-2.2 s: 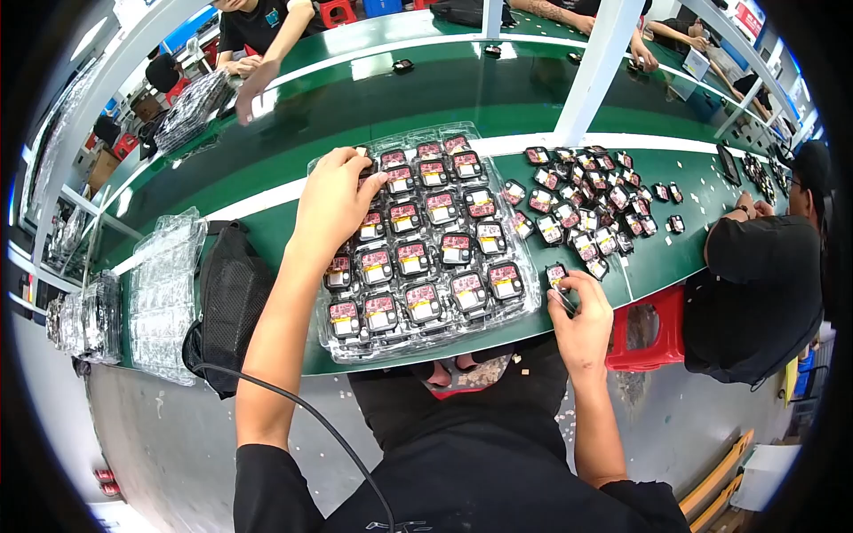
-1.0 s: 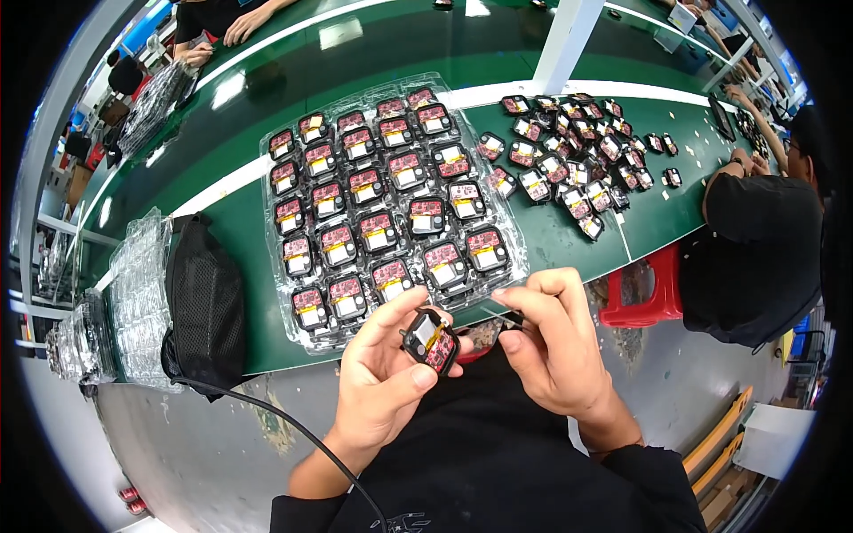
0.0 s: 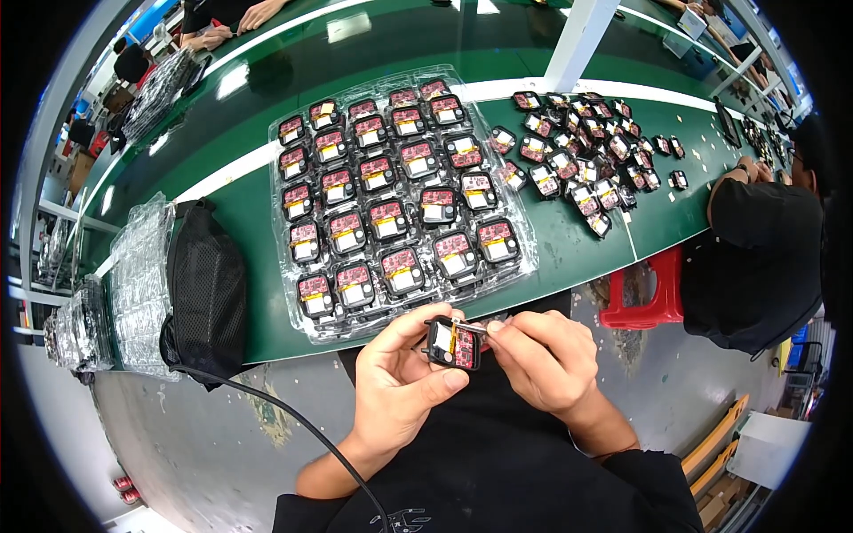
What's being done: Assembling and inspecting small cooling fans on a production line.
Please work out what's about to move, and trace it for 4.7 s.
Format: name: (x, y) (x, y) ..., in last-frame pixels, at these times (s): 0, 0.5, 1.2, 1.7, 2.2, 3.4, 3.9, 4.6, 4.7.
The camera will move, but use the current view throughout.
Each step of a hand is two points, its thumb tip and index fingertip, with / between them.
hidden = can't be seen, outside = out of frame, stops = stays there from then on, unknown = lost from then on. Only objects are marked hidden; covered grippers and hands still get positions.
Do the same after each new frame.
metal tweezers: (475, 329) (479, 328) (476, 325) (476, 327) (477, 323) hidden (535, 228) hidden hidden
small black and red module: (454, 344) (454, 343) (455, 338) (453, 339) (458, 338) (349, 98) (355, 98) (362, 99) (362, 99)
small black and red module: hidden hidden hidden hidden hidden hidden hidden (561, 219) (550, 243)
left hand: (466, 379)/(442, 302) (469, 376)/(447, 302) (469, 368)/(447, 303) (468, 370)/(448, 302) (471, 370)/(450, 300) (364, 101)/(352, 90) (388, 124)/(364, 102) (458, 218)/(446, 151) (491, 289)/(485, 207)
right hand: (494, 334)/(499, 324) (490, 335)/(495, 324) (492, 331)/(497, 320) (492, 332)/(497, 321) (491, 332)/(499, 319) (536, 225)/(552, 198) (536, 231)/(547, 203) (544, 244)/(567, 232) (535, 277)/(567, 255)

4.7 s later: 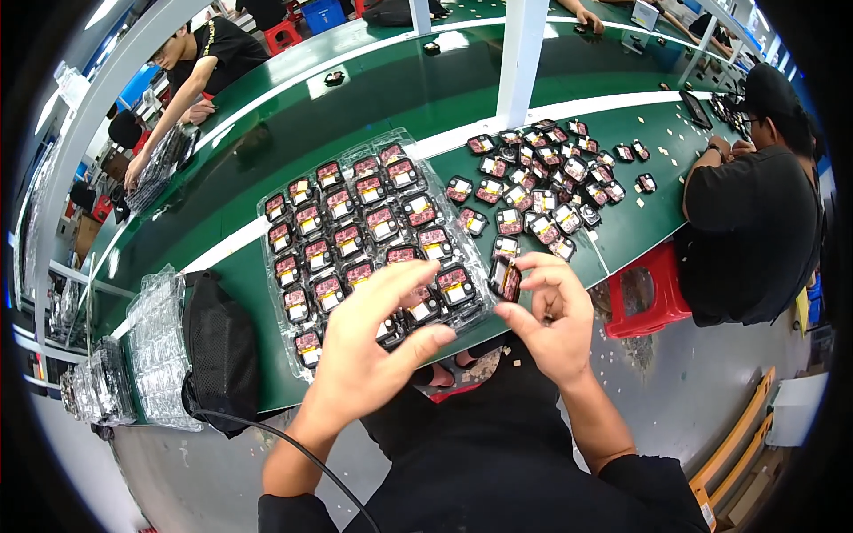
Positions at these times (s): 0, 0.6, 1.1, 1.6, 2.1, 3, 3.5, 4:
metal tweezers: hidden hidden (449, 358) (452, 362) (454, 361) (445, 358) (505, 271) (502, 276)
small black and red module: (505, 278) (426, 363) (420, 373) (423, 376) (424, 375) (422, 370) (361, 244) (356, 164)
left hand: (445, 330)/(431, 261) (410, 376)/(428, 330) (406, 392)/(416, 338) (413, 394)/(416, 342) (418, 394)/(417, 342) (412, 386)/(406, 339) (380, 259)/(356, 230) (363, 176)/(361, 166)
right hand: (497, 311)/(523, 287) (446, 399)/(459, 357) (476, 364)/(471, 348) (465, 365)/(472, 355) (467, 364)/(471, 354) (475, 363)/(467, 349) (500, 274)/(514, 255) (496, 276)/(512, 263)

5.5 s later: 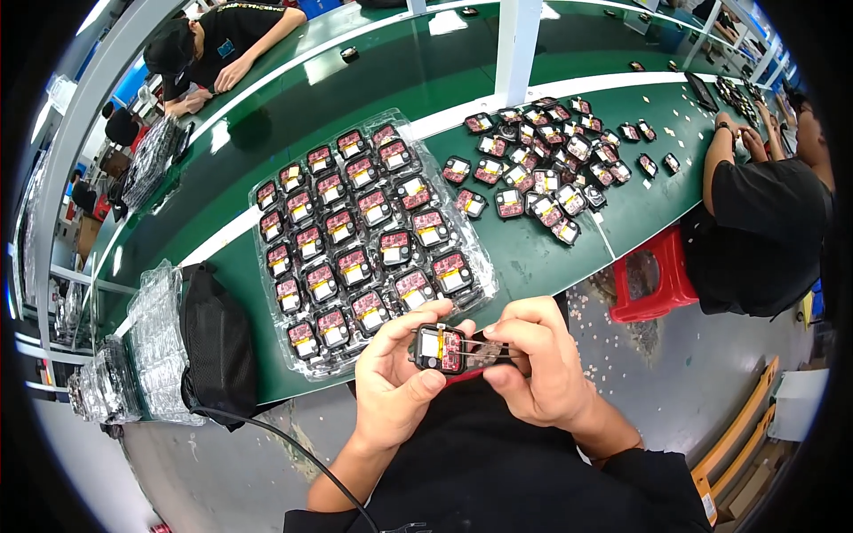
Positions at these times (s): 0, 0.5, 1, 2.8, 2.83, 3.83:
metal tweezers: (485, 349) (463, 346) (460, 343) (501, 262) stops
small black and red module: (439, 349) (444, 362) (440, 360) (370, 157) (375, 144) hidden
left hand: (439, 376)/(430, 309) (446, 393)/(431, 325) (453, 388)/(433, 327) (359, 162)/(363, 150) (360, 144)/(362, 134) (429, 163)/(391, 128)
right hand: (468, 381)/(489, 323) (483, 352)/(484, 341) (477, 348)/(481, 333) (506, 273)/(509, 264) stops

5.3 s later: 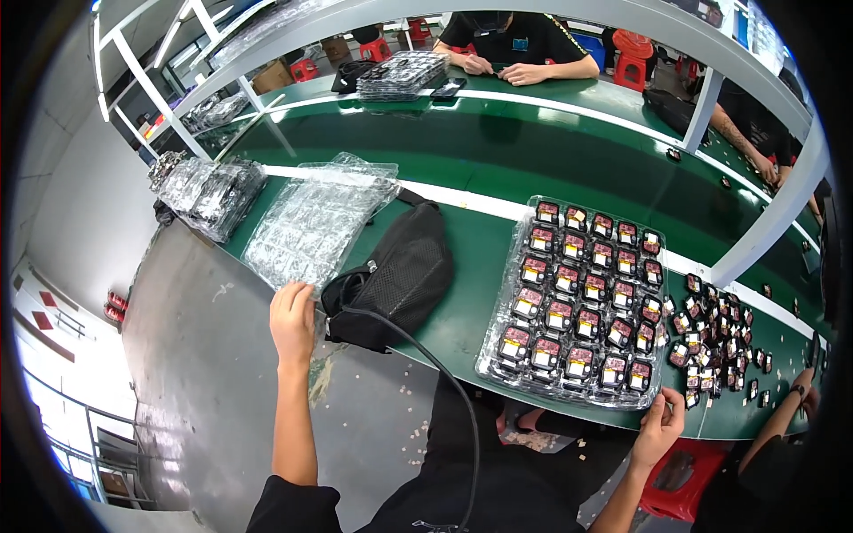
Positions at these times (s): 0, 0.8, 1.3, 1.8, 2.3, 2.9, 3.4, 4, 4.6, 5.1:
clear empty plastic tray: (320, 224) (311, 213) (319, 216) (299, 112) (539, 186) (619, 280) (635, 257) (640, 304) (617, 310) (627, 324)
left hand: (312, 303)/(311, 289) (269, 237)/(264, 229) (326, 264)/(318, 251) (226, 205)/(225, 199) (347, 258)/(357, 247) (431, 323)/(418, 266) (465, 345)/(478, 305) (518, 357)/(560, 353) (480, 289)/(503, 286) (319, 354)/(318, 358)
right hand: (659, 397)/(659, 394) (660, 394)/(659, 391) (660, 394)/(660, 391) (660, 395)/(661, 390) (688, 433)/(691, 370) (669, 404)/(674, 372) (678, 393)/(685, 361) (756, 401)/(722, 350) (697, 384)/(701, 370) (664, 421)/(675, 411)

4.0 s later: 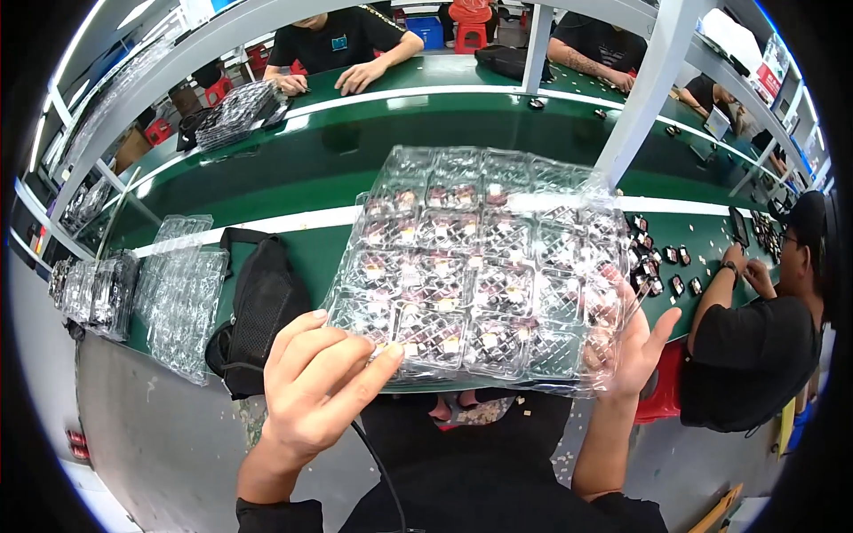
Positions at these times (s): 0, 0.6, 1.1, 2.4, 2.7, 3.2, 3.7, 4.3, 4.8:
metal tweezers: hidden hidden hidden (618, 383) (611, 403) hidden hidden hidden hidden
clear empty plastic tray: (482, 266) (479, 275) (488, 287) (486, 337) (486, 348) (461, 321) (458, 319) (455, 336) (441, 349)
left hand: (368, 364)/(398, 350) (315, 312)/(332, 301) (227, 418)/(225, 423) (418, 388)/(384, 359) (415, 391)/(386, 373) (419, 420)/(351, 334) (398, 379)/(314, 328) (374, 403)/(339, 343) (356, 345)/(337, 335)
right hand: (678, 304)/(613, 271) (599, 314)/(597, 298) (576, 362)/(585, 347) (566, 376)/(579, 338) (568, 381)/(589, 345) (546, 394)/(573, 341) (539, 397)/(581, 338) (548, 411)/(567, 350) (530, 432)/(524, 384)

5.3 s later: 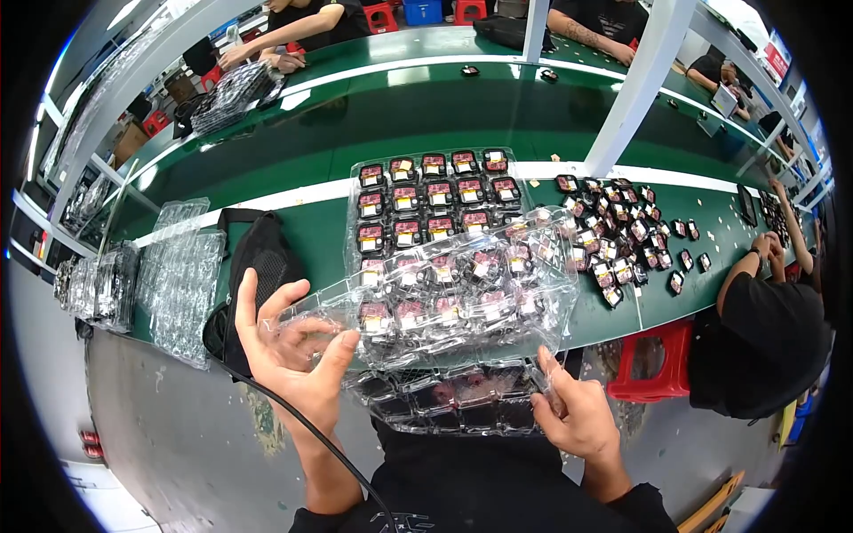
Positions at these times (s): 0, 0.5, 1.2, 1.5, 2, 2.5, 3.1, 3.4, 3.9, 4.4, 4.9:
metal tweezers: hidden hidden hidden hidden hidden hidden hidden hidden (516, 420) (506, 385) (505, 386)
clear empty plastic tray: (440, 326) (404, 350) (445, 244) (447, 246) (457, 247) stops
small black and red module: hidden hidden hidden hidden hidden (568, 310) (539, 386) (493, 389) (483, 378) (482, 384) (482, 386)
left hand: (354, 327)/(255, 274) (373, 315)/(287, 270) (375, 279)/(334, 231) (378, 268)/(366, 242) (416, 332)/(400, 295) (475, 403)/(468, 382) (519, 400)/(529, 338) (485, 408)/(503, 352) (484, 406)/(482, 343) (488, 414)/(483, 352) (482, 415)/(478, 358)
right hand: (540, 403)/(536, 346) (492, 457)/(459, 427) (543, 285)/(566, 236) (536, 272)/(557, 238) (580, 292)/(592, 263) (558, 331)/(571, 319) (533, 417)/(560, 368) (565, 413)/(586, 354) (508, 431)/(499, 434) (514, 400)/(519, 382) (514, 397)/(512, 386)

